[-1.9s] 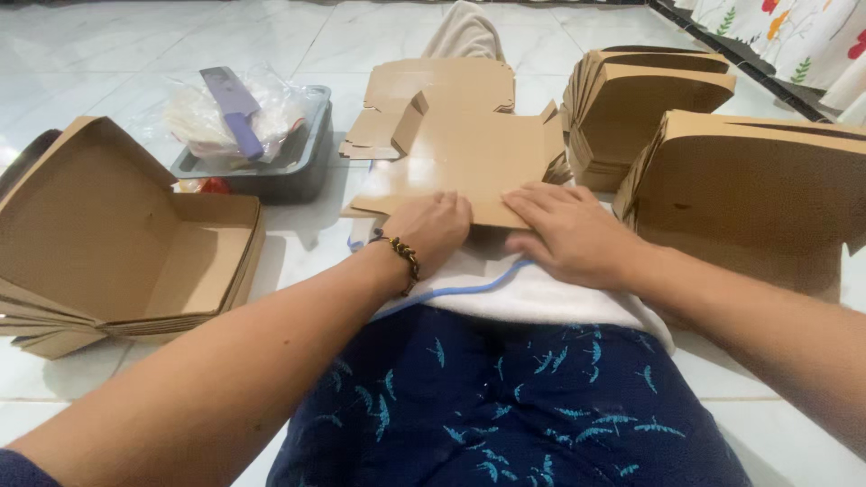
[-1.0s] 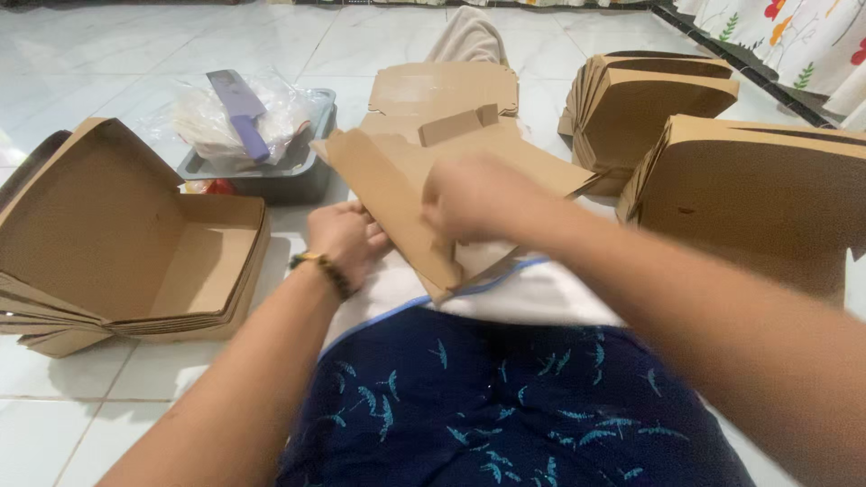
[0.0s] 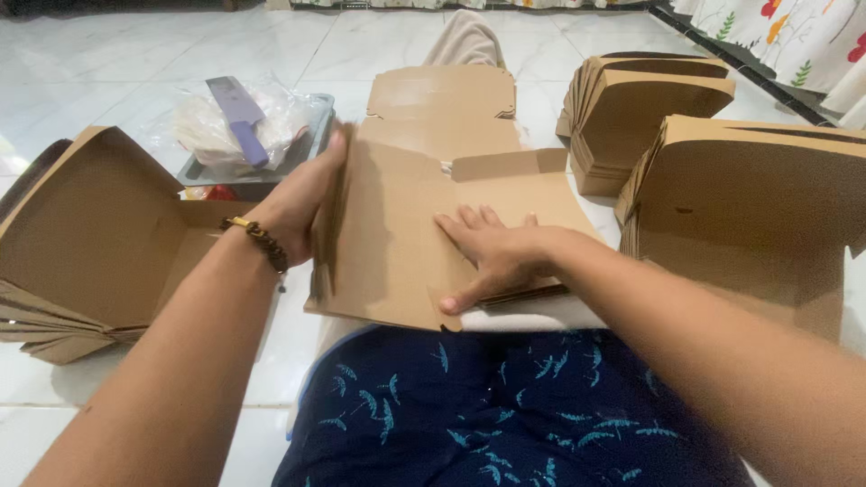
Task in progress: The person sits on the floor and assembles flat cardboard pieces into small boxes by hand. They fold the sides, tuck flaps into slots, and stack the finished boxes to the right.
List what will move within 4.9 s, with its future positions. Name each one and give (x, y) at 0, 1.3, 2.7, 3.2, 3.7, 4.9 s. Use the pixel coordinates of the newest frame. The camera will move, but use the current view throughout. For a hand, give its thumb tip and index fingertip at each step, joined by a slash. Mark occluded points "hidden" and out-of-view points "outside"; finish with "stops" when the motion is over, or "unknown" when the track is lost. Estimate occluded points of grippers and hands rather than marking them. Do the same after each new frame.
bunch of creased cardboard blanks: (433, 230) (496, 228) (504, 240) (489, 231) (475, 216) (455, 192)
left hand: (346, 139)/(380, 166) (494, 174)/(438, 162) (488, 189)/(448, 158) (476, 184)/(432, 173) (443, 248)/(414, 171) (407, 262)/(406, 251)
right hand: (450, 317)/(444, 216) (568, 254)/(561, 234) (519, 233)/(533, 226) (524, 205)/(523, 202) (499, 139)/(474, 147) (528, 240)/(518, 223)

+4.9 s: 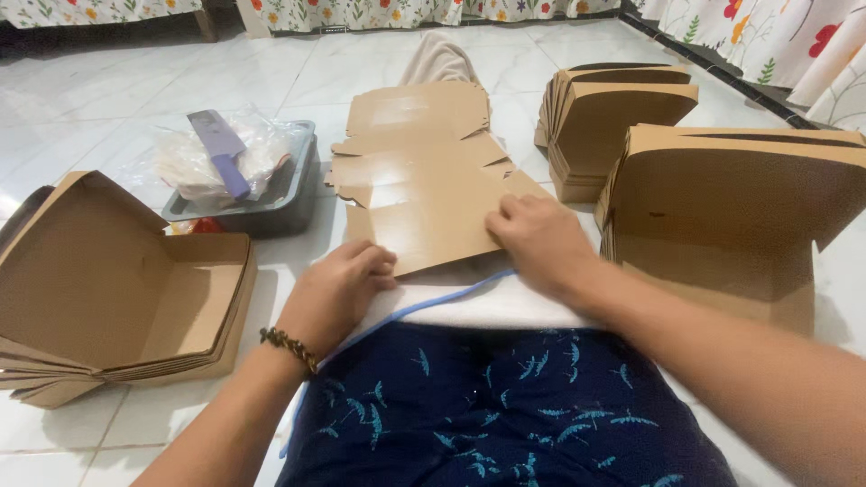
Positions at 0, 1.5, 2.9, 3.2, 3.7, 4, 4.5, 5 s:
bunch of creased cardboard blanks: (433, 206) (425, 191) (454, 231) (450, 234) (404, 271) (385, 271) (385, 270) (390, 133)
left hand: (391, 277)/(389, 267) (381, 223)/(291, 211) (481, 220)/(442, 177) (460, 177)/(419, 145) (412, 173)/(391, 156) (393, 174)/(389, 140) (373, 160)/(366, 144) (205, 192)/(216, 174)
right hand: (508, 247)/(496, 232) (444, 249)/(463, 243) (417, 278)/(409, 268) (435, 258)/(424, 254) (406, 153)/(386, 173) (371, 144)/(362, 170) (346, 169)/(341, 185) (414, 34)/(407, 43)

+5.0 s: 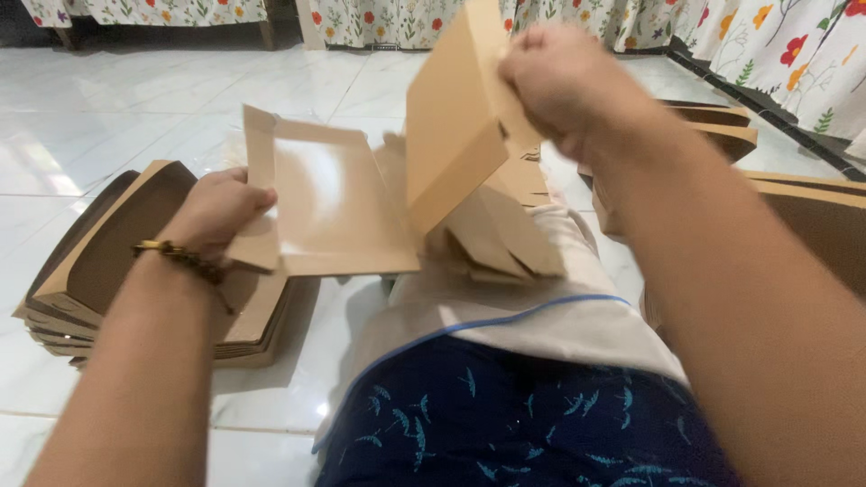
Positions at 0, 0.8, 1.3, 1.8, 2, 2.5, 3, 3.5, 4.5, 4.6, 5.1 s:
bunch of creased cardboard blanks: (467, 156) (542, 165) stops
brown cardboard box with lid: (332, 203) (459, 210) (503, 163) (449, 166) (444, 161) (440, 155) (470, 154) (467, 153) (473, 137) (467, 143) (475, 176)
left hand: (274, 194)/(284, 179) (385, 246)/(384, 211) (538, 229)/(515, 199) (441, 167)/(446, 161) (434, 153)/(430, 148) (437, 153)/(429, 140) (494, 194)/(480, 189) (492, 186)/(481, 183) (508, 174)/(501, 178) (513, 191)/(503, 190) (488, 252)/(497, 240)
right hand: (491, 65)/(482, 73) (594, 220)/(589, 192) (492, 260)/(504, 222) (465, 244)/(472, 178) (438, 255)/(467, 182) (498, 215)/(481, 184) (511, 191)/(514, 216) (509, 186)/(525, 208) (540, 195)/(511, 219) (529, 201)/(508, 219) (561, 213)/(525, 217)

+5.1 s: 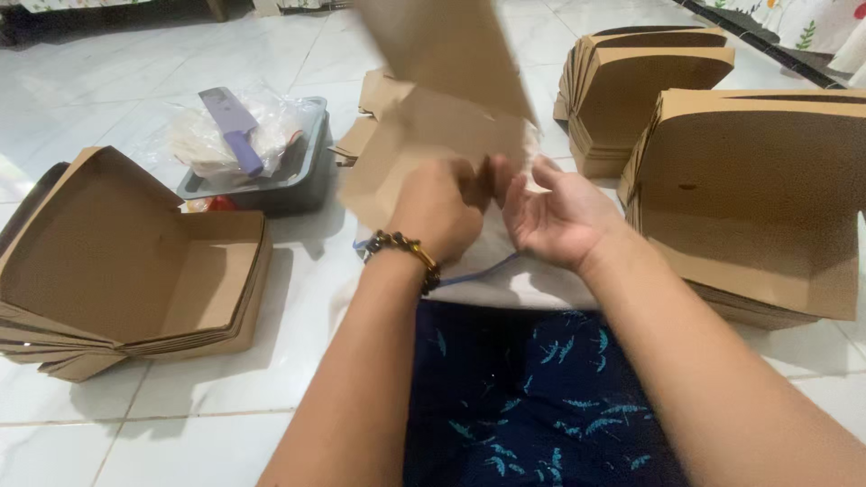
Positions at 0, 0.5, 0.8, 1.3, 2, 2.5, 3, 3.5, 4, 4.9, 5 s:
brown cardboard box with lid: (440, 122) (433, 127) (434, 127) (418, 133) (417, 153) (430, 139) (473, 160) (463, 144) (424, 143) (429, 134) (424, 120)
left hand: (462, 204)/(470, 190) (477, 172)/(477, 173) (472, 179)/(471, 175) (475, 179)/(472, 173) (451, 161)/(436, 138) (504, 189)/(474, 170) (361, 239)/(365, 228) (389, 129)/(412, 151) (451, 155)/(460, 153) (420, 147)/(416, 123) (426, 160)/(425, 144)
right hand: (536, 155)/(499, 163) (504, 192)/(511, 168) (481, 187)/(507, 168) (507, 171)/(509, 171) (471, 157)/(449, 162) (517, 153)/(503, 172) (568, 161)/(548, 156) (496, 169)/(515, 147) (421, 224)/(469, 132) (455, 208)/(466, 203) (467, 195)/(480, 196)

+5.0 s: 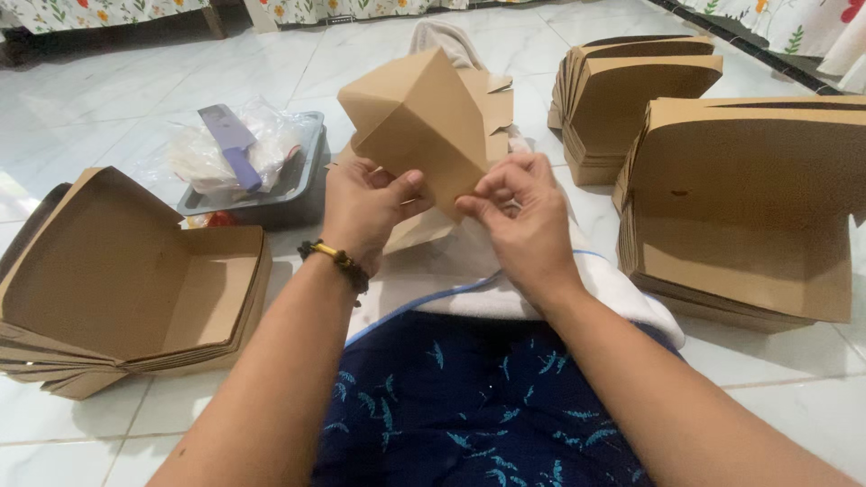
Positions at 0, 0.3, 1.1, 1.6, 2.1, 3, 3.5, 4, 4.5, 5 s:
brown cardboard box with lid: (417, 133) (431, 123) (438, 130) (452, 132) (459, 125) (454, 161) (411, 166) (405, 180) (394, 200) (400, 200)
left hand: (419, 172)/(419, 155) (435, 174)/(425, 153) (466, 194)/(461, 171) (470, 185)/(469, 179) (464, 178)/(463, 172) (468, 161)/(468, 154) (442, 226)/(460, 217) (440, 205)/(441, 205) (454, 198)/(452, 202) (461, 203)/(456, 188)
right hand: (461, 204)/(473, 205) (464, 189)/(473, 183) (484, 178)/(498, 175) (488, 171)/(513, 169) (487, 182)/(516, 181) (514, 169)/(479, 200) (535, 149)/(484, 192) (497, 172)/(495, 175) (489, 201)/(502, 186) (483, 197)/(509, 167)

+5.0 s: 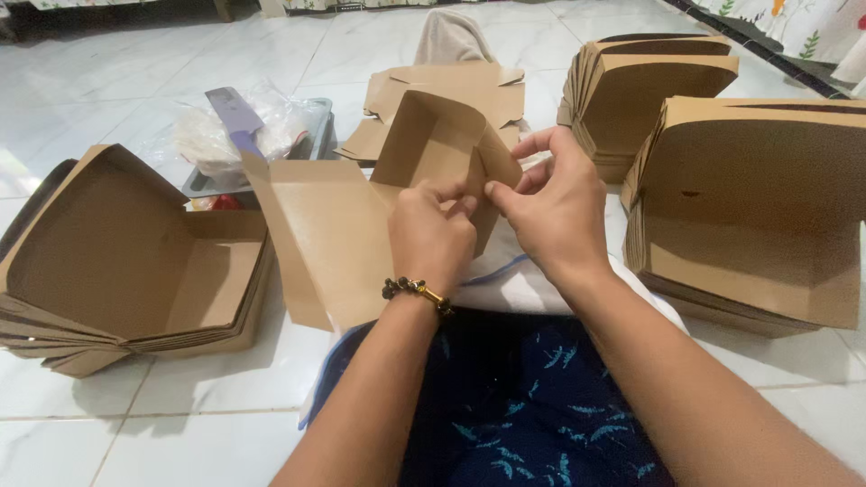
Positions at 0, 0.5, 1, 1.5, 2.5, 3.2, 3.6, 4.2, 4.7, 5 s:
brown cardboard box with lid: (406, 189) (398, 188) (409, 186) (416, 183) (417, 189) (420, 188) (454, 187) (457, 213) (404, 100) (476, 165)
left hand: (468, 195)/(463, 179) (445, 171)/(435, 165) (448, 167)/(436, 172) (457, 167)/(447, 166) (458, 160)/(465, 155) (465, 192)/(458, 162) (337, 187)/(292, 176) (335, 228)/(330, 198) (319, 171)/(296, 137) (381, 208)/(387, 195)
right hand: (491, 189)/(519, 160) (483, 190)/(495, 189) (482, 165)/(472, 130) (482, 153)/(480, 172) (489, 155)/(486, 144) (507, 156)/(502, 148) (556, 127)/(552, 133) (649, 115)/(588, 119) (627, 153)/(560, 160) (484, 219)/(474, 216)

